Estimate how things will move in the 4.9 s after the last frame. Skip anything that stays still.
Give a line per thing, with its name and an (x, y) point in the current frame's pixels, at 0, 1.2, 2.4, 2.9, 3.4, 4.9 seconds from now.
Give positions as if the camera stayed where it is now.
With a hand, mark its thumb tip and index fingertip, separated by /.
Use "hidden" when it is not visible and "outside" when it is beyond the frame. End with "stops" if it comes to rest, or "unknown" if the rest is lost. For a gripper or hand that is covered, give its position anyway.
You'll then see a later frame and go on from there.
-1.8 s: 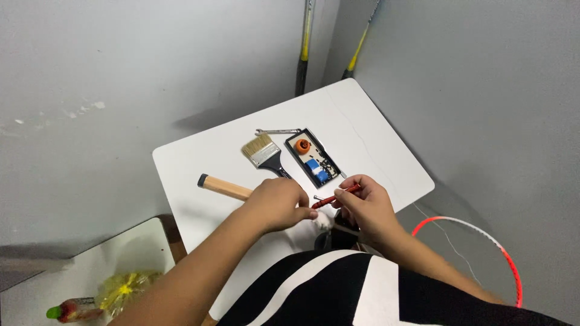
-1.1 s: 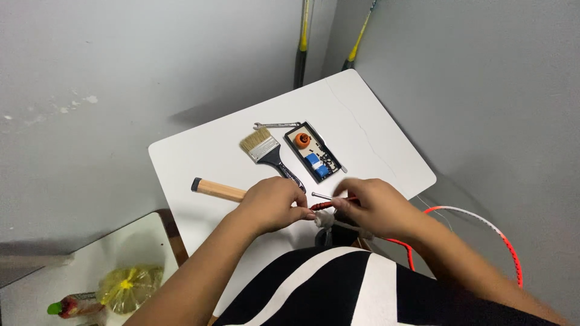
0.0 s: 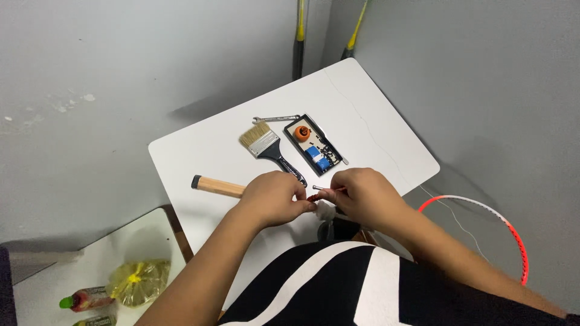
red-handled awl: (321, 196) (320, 192) (323, 191) (316, 176) (292, 162) (235, 183)
orange and white badminton racket: (346, 217) (345, 218) (346, 218) (345, 217) (339, 213) (335, 215)
left hand: (314, 212)/(299, 208) (316, 209)/(296, 208) (317, 209)/(295, 209) (313, 205)/(296, 207) (301, 192)/(286, 191) (236, 170)/(250, 188)
right hand: (320, 197)/(338, 195) (320, 185)/(334, 190) (316, 197)/(331, 198) (318, 162)/(316, 168) (289, 170)/(280, 159) (284, 206)/(278, 200)

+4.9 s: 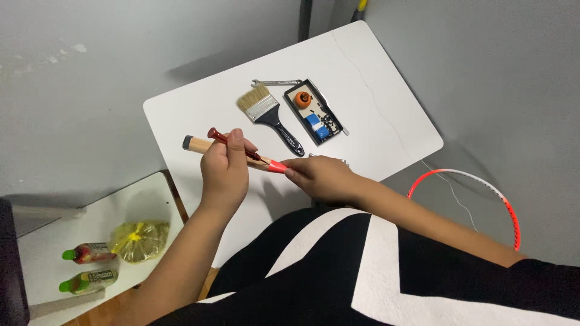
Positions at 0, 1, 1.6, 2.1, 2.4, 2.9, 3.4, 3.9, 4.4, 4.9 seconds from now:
red-handled awl: (236, 145) (239, 143) (232, 154) (234, 155) (236, 153) (238, 151) (251, 132) (271, 125) (294, 114) (267, 97)
left hand: (237, 131)/(251, 152) (254, 128)/(252, 150) (229, 135)/(248, 155) (234, 137)/(249, 155) (238, 137)/(251, 154) (241, 136)/(254, 155) (262, 118)/(260, 144) (285, 121)/(266, 143) (303, 115)/(285, 130) (276, 84)/(273, 110)

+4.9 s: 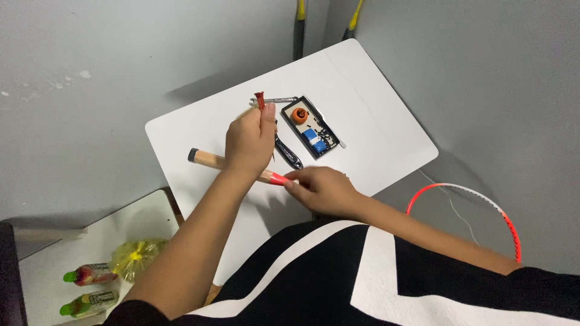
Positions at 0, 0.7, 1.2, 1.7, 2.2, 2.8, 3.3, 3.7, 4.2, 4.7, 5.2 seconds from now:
red-handled awl: (265, 118) (345, 152) (345, 190) (318, 188) (317, 189) (315, 183) (315, 184) (317, 183) (323, 187) stops
left hand: (273, 105)/(271, 129) (317, 195)/(303, 187) (316, 195)/(306, 192) (306, 208)/(306, 207) (286, 193)/(287, 185) (289, 193)/(287, 186) (293, 190)/(289, 188) stops
right hand: (287, 187)/(288, 182) (358, 134)/(351, 143) (361, 192)/(339, 182) (315, 190)/(309, 186) (316, 188)/(312, 189) (318, 182)/(316, 183) (322, 179)/(316, 185) (325, 180)/(321, 180) (317, 192)/(319, 188) (314, 189)/(317, 189) (313, 195)/(315, 187)

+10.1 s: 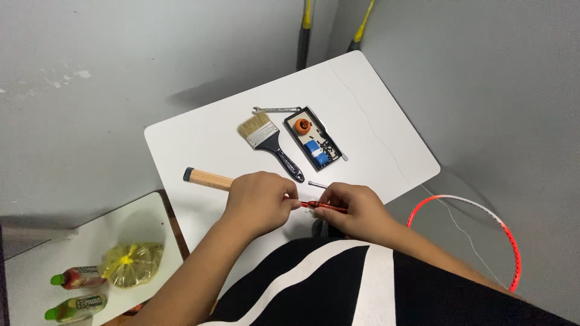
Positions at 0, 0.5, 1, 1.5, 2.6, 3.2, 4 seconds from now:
red-handled awl: (324, 206) (325, 207) (322, 207) (323, 205) (345, 194) (358, 195) (340, 191)
small swivel vise: (325, 228) (325, 228) (325, 228) (325, 228) (325, 228) (325, 228) (325, 206)
left hand: (297, 203)/(291, 205) (298, 204)/(294, 203) (298, 203)/(291, 206) (302, 204)/(290, 208) (296, 217)/(280, 216) (293, 218)/(278, 221) (280, 256)/(278, 263)
right hand: (316, 213)/(323, 209) (315, 216)/(318, 203) (312, 216)/(315, 200) (312, 212)/(315, 203) (338, 198)/(338, 187) (360, 201)/(359, 193) (345, 197)/(339, 187)

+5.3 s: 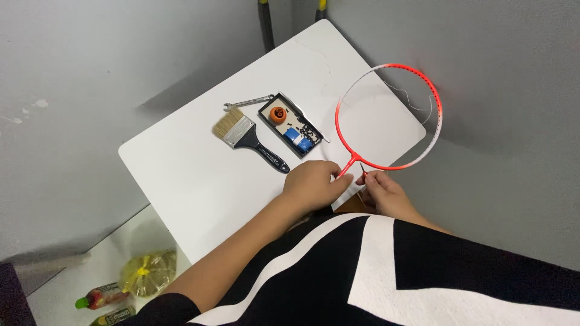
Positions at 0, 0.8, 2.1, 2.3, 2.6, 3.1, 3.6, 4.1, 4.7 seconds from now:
red-handled awl: (365, 178) (367, 180) (366, 201) (363, 201) (362, 200) (360, 196) (361, 198) (362, 197) (361, 186)
left hand: (349, 177)/(337, 179) (372, 206)/(369, 196) (368, 199)/(347, 202) (365, 201)/(343, 205) (364, 200)/(343, 203) (364, 197)/(343, 201) (368, 201)/(346, 202) (366, 198)/(349, 201) (284, 76)/(300, 85)

